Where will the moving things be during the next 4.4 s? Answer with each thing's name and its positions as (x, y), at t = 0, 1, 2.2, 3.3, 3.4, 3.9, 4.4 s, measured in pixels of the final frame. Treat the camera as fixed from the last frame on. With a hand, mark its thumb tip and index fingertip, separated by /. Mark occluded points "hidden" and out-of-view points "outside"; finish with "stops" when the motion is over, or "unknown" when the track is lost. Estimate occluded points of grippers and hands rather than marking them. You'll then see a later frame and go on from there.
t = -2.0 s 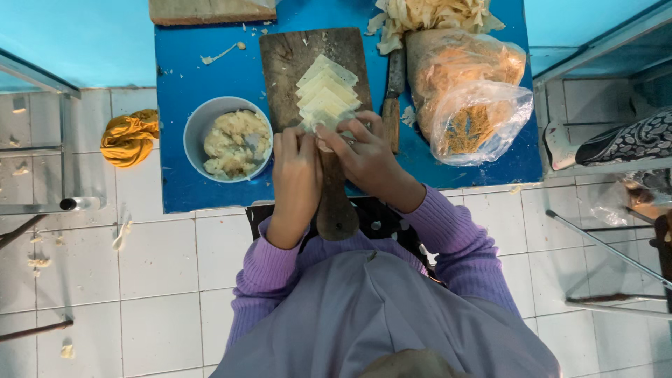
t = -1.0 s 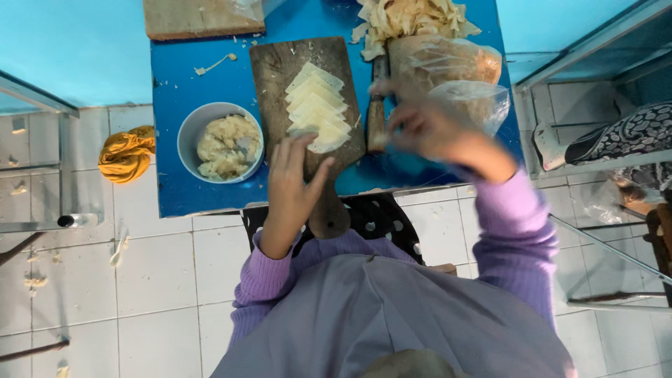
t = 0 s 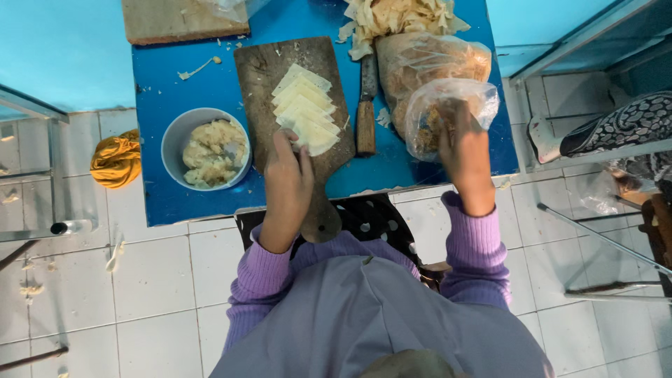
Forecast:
thin pale pastry wrapper: (316, 136) (314, 160) (301, 159) (312, 161) (312, 161) (310, 155) (307, 154)
left hand: (305, 147)/(294, 136) (300, 168)/(289, 150) (301, 173)/(287, 146) (293, 173)/(291, 148) (295, 175)/(293, 149) (308, 169)/(310, 160) (308, 173)/(308, 164)
right hand: (442, 123)/(452, 102) (426, 129)/(434, 115) (322, 168)/(305, 146) (338, 162)/(344, 124) (338, 162)/(341, 125) (329, 162)/(344, 124) (323, 172)/(326, 148)

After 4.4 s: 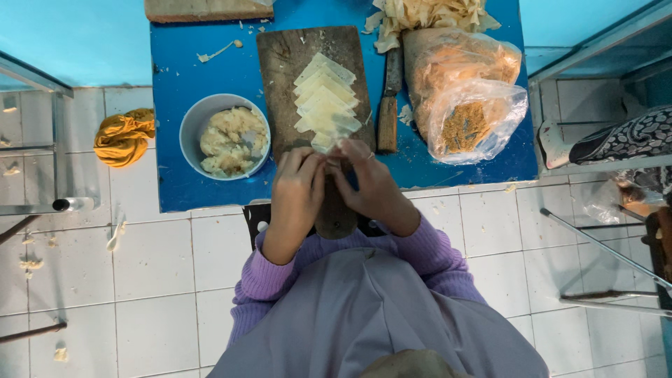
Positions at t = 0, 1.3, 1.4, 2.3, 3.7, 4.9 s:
thin pale pastry wrapper: (326, 148) (324, 148) (323, 146) (321, 143) (324, 129) hidden
left hand: (322, 166)/(323, 157) (318, 163)/(320, 151) (319, 163)/(321, 154) (317, 158)/(321, 150) (316, 147)/(307, 124) (324, 126)/(299, 98)
right hand: (336, 166)/(343, 142) (336, 155)/(329, 126) (336, 153)/(328, 128) (329, 149)/(319, 128) (337, 134)/(344, 87) unknown

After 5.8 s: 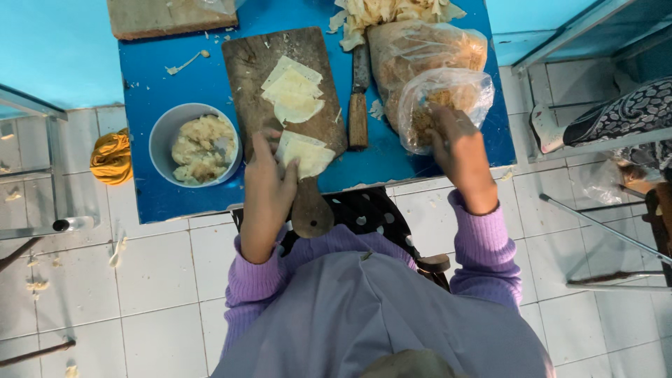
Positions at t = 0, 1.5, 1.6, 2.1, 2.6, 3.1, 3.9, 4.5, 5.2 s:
left hand: (295, 158)/(277, 132) (284, 167)/(281, 158) (283, 168)/(279, 159) (286, 168)/(280, 157) (288, 167)/(283, 160) (291, 166)/(286, 166) (299, 171)/(299, 162) (296, 170)/(296, 162) (297, 165)/(295, 157)
right hand: (433, 130)/(433, 107) (304, 164)/(295, 144) (309, 170)/(293, 145) (312, 165)/(287, 142) (326, 157)/(311, 132) (331, 155)/(329, 120) (308, 175)/(305, 145) (313, 169)/(305, 140) (312, 160)/(294, 130)

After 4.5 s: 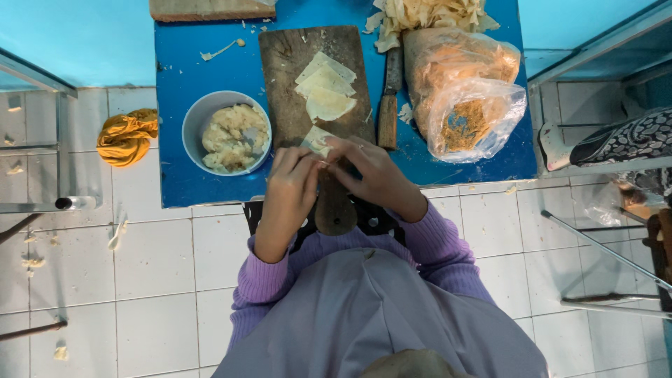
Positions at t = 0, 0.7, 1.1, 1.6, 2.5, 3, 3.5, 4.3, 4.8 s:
thin pale pastry wrapper: (319, 147) (319, 148) (323, 154) (322, 153) (339, 130) (375, 152) hidden hidden hidden
left hand: (316, 166)/(317, 158) (317, 162)/(317, 154) (313, 152)/(316, 145) (312, 150)/(311, 141) (333, 148)/(320, 122) (325, 159)/(311, 133) (314, 155)/(296, 135) (317, 147)/(303, 131) (315, 148)/(300, 123)
right hand: (332, 167)/(330, 138) (331, 158)/(318, 126) (330, 149)/(315, 116) (328, 151)/(314, 125) (350, 132)/(362, 85) (378, 151)/(371, 105) unknown

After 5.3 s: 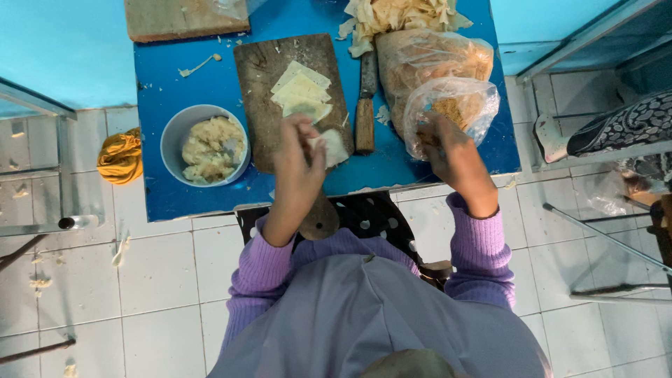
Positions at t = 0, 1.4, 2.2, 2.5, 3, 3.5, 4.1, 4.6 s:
thin pale pastry wrapper: (330, 148) (310, 163) (305, 162) (315, 163) (316, 161) (311, 155) stops
left hand: (321, 140)/(308, 120) (296, 173)/(280, 148) (298, 172)/(283, 149) (302, 172)/(289, 149) (306, 170)/(305, 157) (310, 175)/(311, 166) stops
right hand: (427, 146)/(426, 113) (329, 162)/(332, 141) (320, 164)/(301, 139) (339, 162)/(341, 123) (334, 163)/(337, 129) (323, 165)/(323, 141) (326, 181)/(320, 150) (323, 174)/(319, 147)

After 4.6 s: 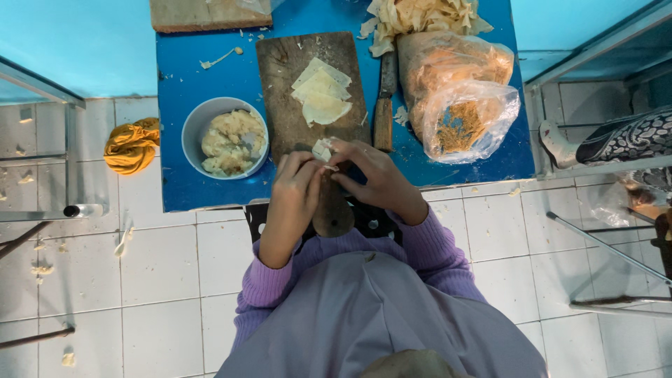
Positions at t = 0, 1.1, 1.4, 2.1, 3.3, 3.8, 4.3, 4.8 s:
thin pale pastry wrapper: (323, 152) (322, 148) (322, 150) (322, 137) hidden hidden hidden hidden
left hand: (321, 172)/(320, 164) (315, 159)/(317, 153) (315, 156)/(315, 152) (309, 144)/(310, 126) (331, 154)/(316, 133) (335, 166)/(321, 141) (338, 170)/(324, 142) (338, 170)/(325, 142)
right hand: (336, 172)/(334, 146) (329, 157)/(320, 131) (326, 159)/(322, 134) (330, 140)/(330, 110) unknown

